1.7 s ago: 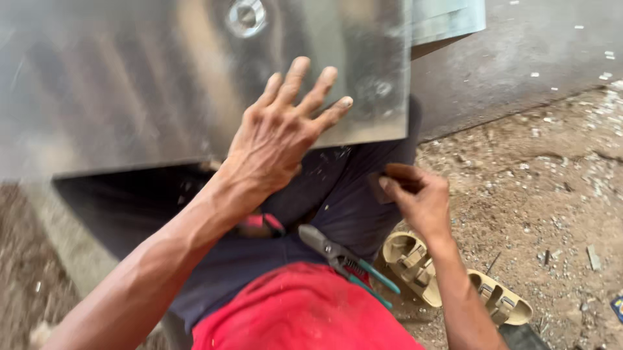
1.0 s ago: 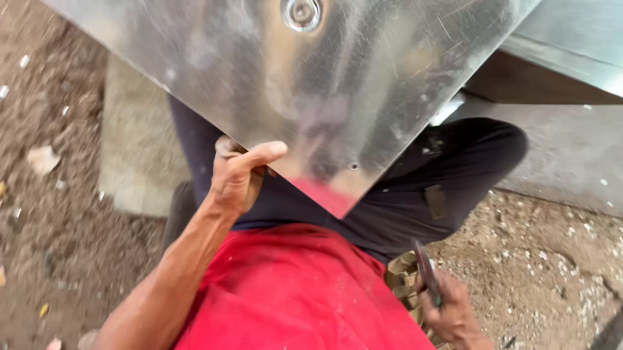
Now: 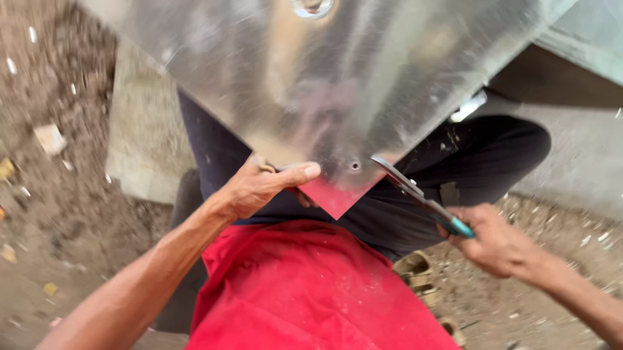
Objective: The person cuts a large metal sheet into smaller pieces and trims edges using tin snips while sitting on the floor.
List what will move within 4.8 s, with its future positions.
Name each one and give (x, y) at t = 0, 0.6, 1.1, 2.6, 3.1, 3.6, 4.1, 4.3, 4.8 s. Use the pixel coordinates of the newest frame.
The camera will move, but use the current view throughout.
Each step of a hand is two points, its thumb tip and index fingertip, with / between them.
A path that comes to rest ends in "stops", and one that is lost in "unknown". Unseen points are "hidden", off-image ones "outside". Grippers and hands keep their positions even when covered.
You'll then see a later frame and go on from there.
large shiny metal sheet: (326, 73) (393, 55) (380, 59) (359, 17) outside (439, 24) (428, 30) (418, 37) (324, 49)
tin snips with teal handles: (423, 199) (450, 218) (434, 214) (434, 235) (475, 231) (471, 189) (482, 190) (483, 189) (419, 225)
left hand: (310, 171)/(310, 177) (449, 162)/(446, 152) (431, 169)/(430, 159) (516, 171)/(496, 159) (407, 141)/(408, 139) (482, 151)/(482, 149) (483, 153)/(482, 149) (500, 153)/(498, 155) (320, 135)/(317, 130)
right hand: (450, 239)/(449, 237) (398, 269)/(391, 230) (389, 245)/(383, 230) (394, 267)/(391, 263) (413, 259)/(404, 249) (401, 216)/(399, 193) (412, 214)/(408, 197) (403, 214)/(400, 197) (435, 284)/(422, 249)

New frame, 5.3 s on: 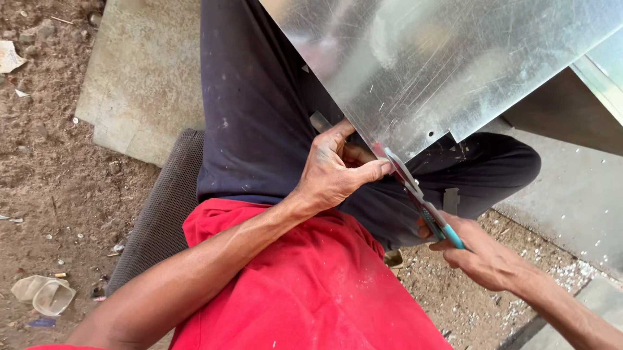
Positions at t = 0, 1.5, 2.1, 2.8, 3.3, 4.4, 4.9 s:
large shiny metal sheet: (428, 53) (434, 45) (452, 56) (467, 84) (467, 84) (441, 57) (421, 39)
tin snips with teal handles: (422, 202) (446, 239) (458, 232) (461, 227) (468, 223) (463, 205) (478, 206)
left hand: (389, 166)/(384, 134) (447, 174)/(442, 171) (438, 144)/(434, 140) (454, 141)/(450, 151) (461, 138)/(463, 143) (483, 166)/(479, 155) (510, 141)/(491, 139)
right hand: (448, 256)/(422, 225) (404, 281)/(392, 257) (408, 261)/(401, 250) (439, 276)/(426, 252) (451, 270)/(442, 257) (402, 232)/(399, 220) (455, 256)/(459, 251)

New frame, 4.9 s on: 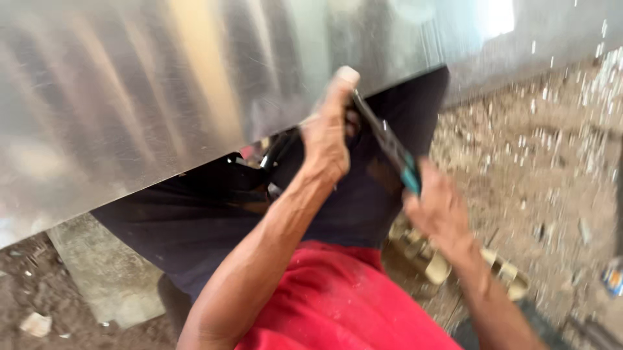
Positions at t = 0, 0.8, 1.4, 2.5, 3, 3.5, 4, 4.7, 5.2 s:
large shiny metal sheet: (204, 86) (227, 76) (108, 151) (128, 135) (154, 128) (157, 122) (188, 102) (185, 157) (188, 113)
tin snips with teal handles: (388, 144) (398, 185) (289, 211) (261, 171) (314, 157) (370, 186) (338, 248) stops
left hand: (347, 83)/(348, 86) (220, 172)/(223, 132) (159, 183)/(171, 176) (201, 163)/(211, 153) (290, 128)/(287, 115) (310, 120)/(310, 120) (87, 188)/(82, 190) (118, 337)/(112, 312) (250, 175)/(257, 183)
right hand: (425, 192)/(428, 184) (394, 226)/(384, 221) (343, 233)/(333, 225) (321, 206)/(310, 196) (311, 215)/(309, 210) (406, 224)/(406, 215) (378, 92)/(378, 94) (316, 158)/(320, 163) (352, 168)/(357, 157)

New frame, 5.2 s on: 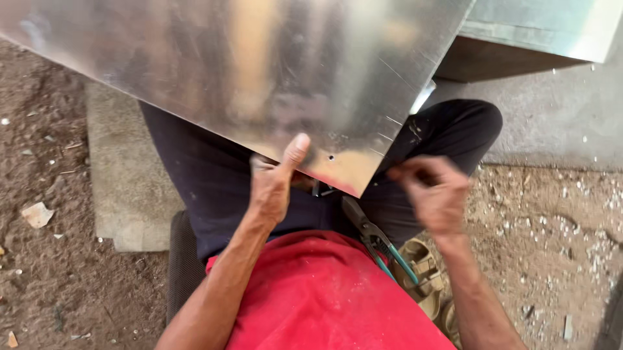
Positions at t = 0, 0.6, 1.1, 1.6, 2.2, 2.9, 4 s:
large shiny metal sheet: (268, 68) (264, 67) (261, 61) (250, 57) (327, 59) (350, 74) (193, 56)
tin snips with teal handles: (375, 235) (375, 235) (375, 235) (382, 240) (445, 232) (440, 222) (286, 187)
small dark metal marking gauge: hidden hidden (410, 130) (402, 219) stops
left hand: (304, 147)/(306, 157) (343, 159)/(347, 166) (341, 166)/(344, 167) (272, 141)/(279, 146) (433, 151)/(430, 152) (436, 169)/(432, 165) (202, 175)/(210, 173)
right hand: (397, 170)/(404, 161) (385, 171)/(381, 169) (425, 138)/(424, 127) (404, 269)/(412, 244) (431, 280)/(420, 259) (430, 267)/(416, 256) (312, 234)/(295, 211)

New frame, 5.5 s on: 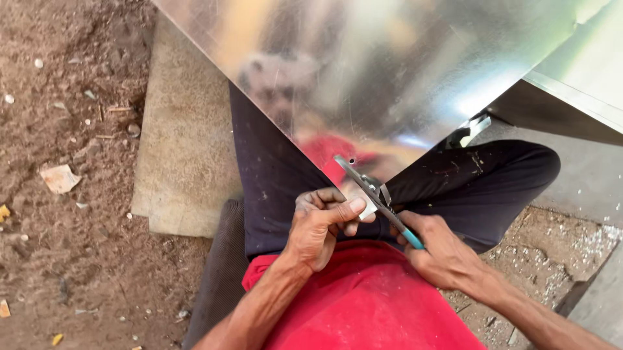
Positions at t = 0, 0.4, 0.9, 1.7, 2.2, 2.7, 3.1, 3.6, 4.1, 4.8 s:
large shiny metal sheet: (370, 73) (377, 67) (366, 63) (258, 68) (288, 66) (377, 92) (439, 113) (434, 119) (378, 98) (339, 77)
tin snips with teal handles: (377, 200) (383, 195) (423, 237) (304, 190) (329, 184) (443, 250) (459, 243) (454, 241) (422, 235) (412, 182)
small rectangular metal offcut: (358, 199) (362, 189) (336, 189) hidden hidden hidden hidden hidden hidden hidden
left hand: (356, 201)/(354, 205) (367, 203)/(365, 203) (327, 196)/(331, 189) (200, 200)/(206, 185) (193, 160)/(198, 168) (445, 205)/(445, 203) (499, 206)/(492, 188) (484, 212)/(479, 209) (409, 195)/(402, 188) (340, 171)/(342, 158)
right hand: (411, 245)/(401, 234) (415, 236)/(411, 234) (435, 265)/(431, 259) (344, 228)/(330, 215) (379, 217)/(369, 211) (428, 302)/(407, 269) (439, 292)/(431, 253) (433, 280)/(426, 265) (436, 272)/(430, 263) (440, 229)/(422, 212)

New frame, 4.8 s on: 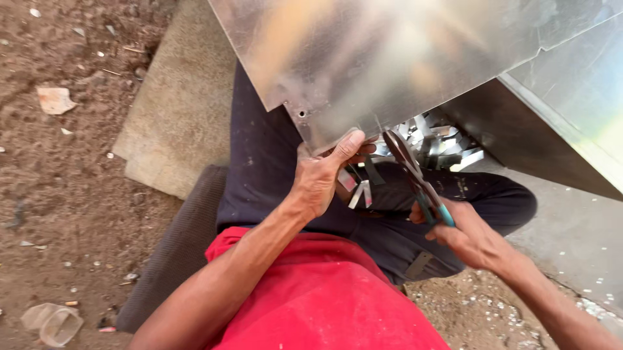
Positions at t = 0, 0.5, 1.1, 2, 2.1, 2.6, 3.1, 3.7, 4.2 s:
large shiny metal sheet: (380, 53) (374, 58) (360, 67) (379, 65) (377, 64) (373, 66) (387, 60) (396, 58) (376, 18)
tin snips with teal handles: (419, 183) (429, 168) (387, 186) (422, 167) (412, 174) (378, 186) (367, 196) (411, 247) (410, 282)
left hand: (358, 141)/(361, 132) (357, 142)/(361, 136) (365, 141)/(365, 134) (358, 137)/(361, 136) (360, 138)/(363, 135) (368, 140)/(365, 138) (333, 146)/(332, 140) (424, 148)/(409, 144) (388, 167)/(392, 155)
right hand: (435, 235)/(421, 215) (460, 204)/(456, 206) (384, 234)/(376, 228) (452, 208)/(449, 207) (428, 223)/(415, 209) (384, 230)/(377, 223) (378, 243)/(367, 226) (427, 296)/(421, 289) (439, 272)/(438, 261)

